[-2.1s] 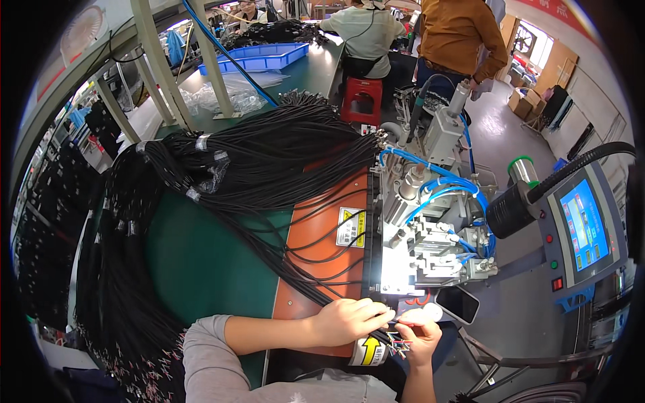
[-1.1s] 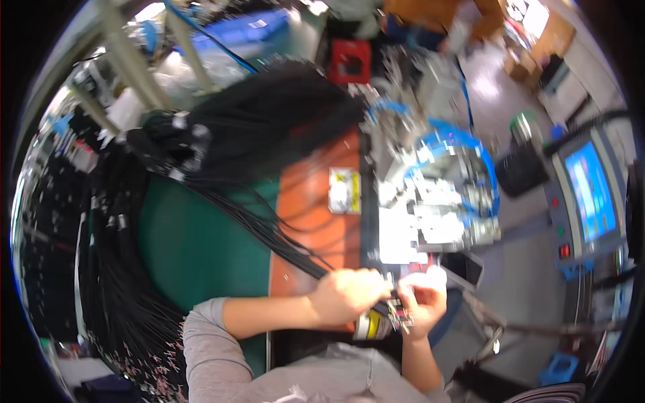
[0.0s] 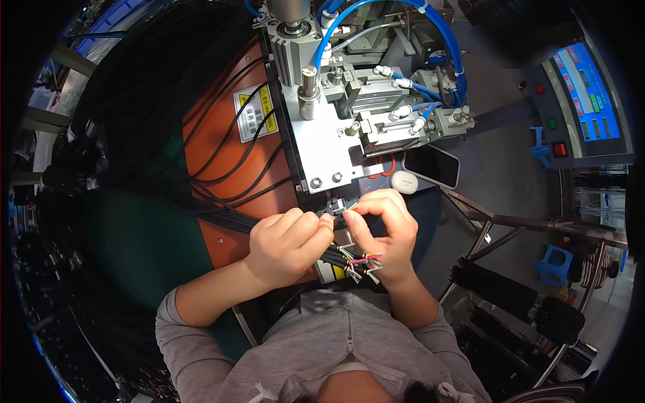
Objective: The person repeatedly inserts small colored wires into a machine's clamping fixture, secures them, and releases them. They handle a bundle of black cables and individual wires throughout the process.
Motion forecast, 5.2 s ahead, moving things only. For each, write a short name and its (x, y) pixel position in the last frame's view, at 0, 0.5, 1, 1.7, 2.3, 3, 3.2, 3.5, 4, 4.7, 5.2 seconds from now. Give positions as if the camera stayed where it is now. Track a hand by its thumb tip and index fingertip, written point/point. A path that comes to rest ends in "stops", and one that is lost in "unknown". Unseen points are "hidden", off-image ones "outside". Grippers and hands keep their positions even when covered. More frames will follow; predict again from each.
black cable with colored wire ends: (338, 214) (345, 208) (341, 206) (329, 194) hidden hidden hidden hidden hidden hidden hidden
black cable with colored wire ends: hidden hidden hidden hidden (351, 222) (342, 209) (347, 214) (350, 215) (342, 204) hidden hidden
left hand: (324, 225)/(322, 225) (327, 234)/(339, 214) (322, 230)/(333, 209) (308, 224)/(308, 216) (326, 234)/(345, 211) (326, 228)/(326, 220) (325, 231)/(334, 217) (324, 236)/(344, 217) (322, 231)/(332, 207) (309, 224)/(310, 211) (340, 236)/(350, 214)
right hand: (347, 213)/(359, 210) (353, 206)/(355, 202) (349, 202)/(354, 202) (352, 193)/(357, 187) (353, 226)/(361, 219) (341, 212)/(353, 209) (355, 217)/(363, 214) (361, 217)/(361, 215) (351, 202)/(356, 204) (353, 208)/(356, 198) (356, 236)/(357, 228)

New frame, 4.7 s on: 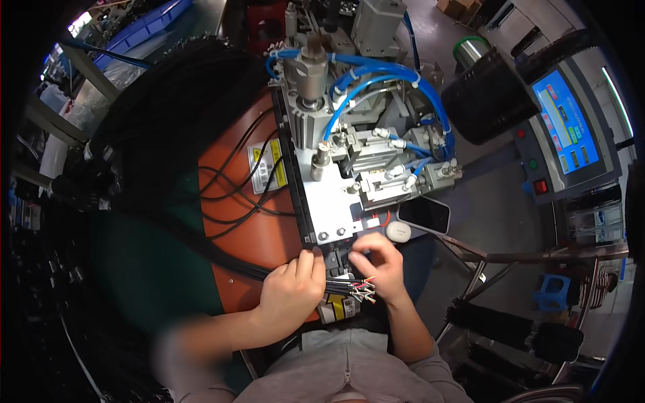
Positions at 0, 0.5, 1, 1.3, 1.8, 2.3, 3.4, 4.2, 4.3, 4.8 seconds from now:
black cable with colored wire ends: hidden (352, 275) (346, 272) (342, 263) (349, 261) (348, 261) hidden hidden hidden hidden
left hand: (310, 270)/(311, 258) (340, 281)/(349, 261) (336, 282)/(332, 271) (333, 281)/(331, 271) (322, 276)/(341, 262) (324, 276)/(345, 265) (310, 274)/(314, 256) (320, 283)/(335, 265) (325, 283)/(331, 268) (327, 275)/(326, 262)
right hand: (351, 256)/(353, 247) (354, 280)/(355, 274) (344, 272)/(351, 262) (341, 268)/(351, 262) (356, 261)/(359, 257) (356, 261)/(358, 261) (350, 253)/(355, 246) (337, 284)/(344, 268) (343, 277)/(349, 264) (335, 269)/(345, 256)

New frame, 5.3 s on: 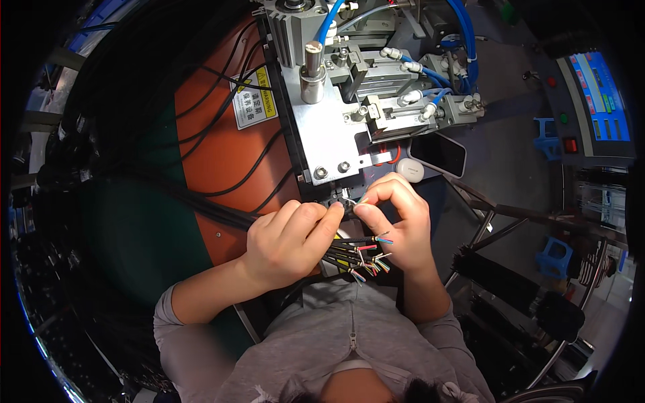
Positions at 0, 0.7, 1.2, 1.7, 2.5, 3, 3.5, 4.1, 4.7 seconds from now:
bundle of black cables with colored wire ends: (228, 216) (239, 225) (231, 218) (232, 214) (231, 217) (236, 224) (235, 223) (231, 215) (231, 211)
black cable with colored wire ends: (348, 201) (346, 195) (338, 192) hidden hidden hidden hidden hidden hidden
black cable with colored wire ends: hidden hidden hidden (362, 207) (350, 208) (346, 193) (344, 196) (337, 192) hidden
left hand: (323, 226)/(336, 204) (327, 224)/(337, 200) (318, 220)/(327, 204) (343, 228)/(349, 201) (331, 223)/(339, 205) (325, 225)/(338, 199) (322, 220)/(340, 199) (318, 217)/(326, 201) (331, 231)/(343, 209)
right hand: (355, 207)/(367, 204) (355, 194)/(360, 197) (348, 187)/(352, 190) (363, 214)/(372, 199) (354, 210)/(366, 205) (354, 192)/(358, 193) (354, 198)/(359, 199) (349, 187)/(353, 191) (349, 222)/(360, 215)

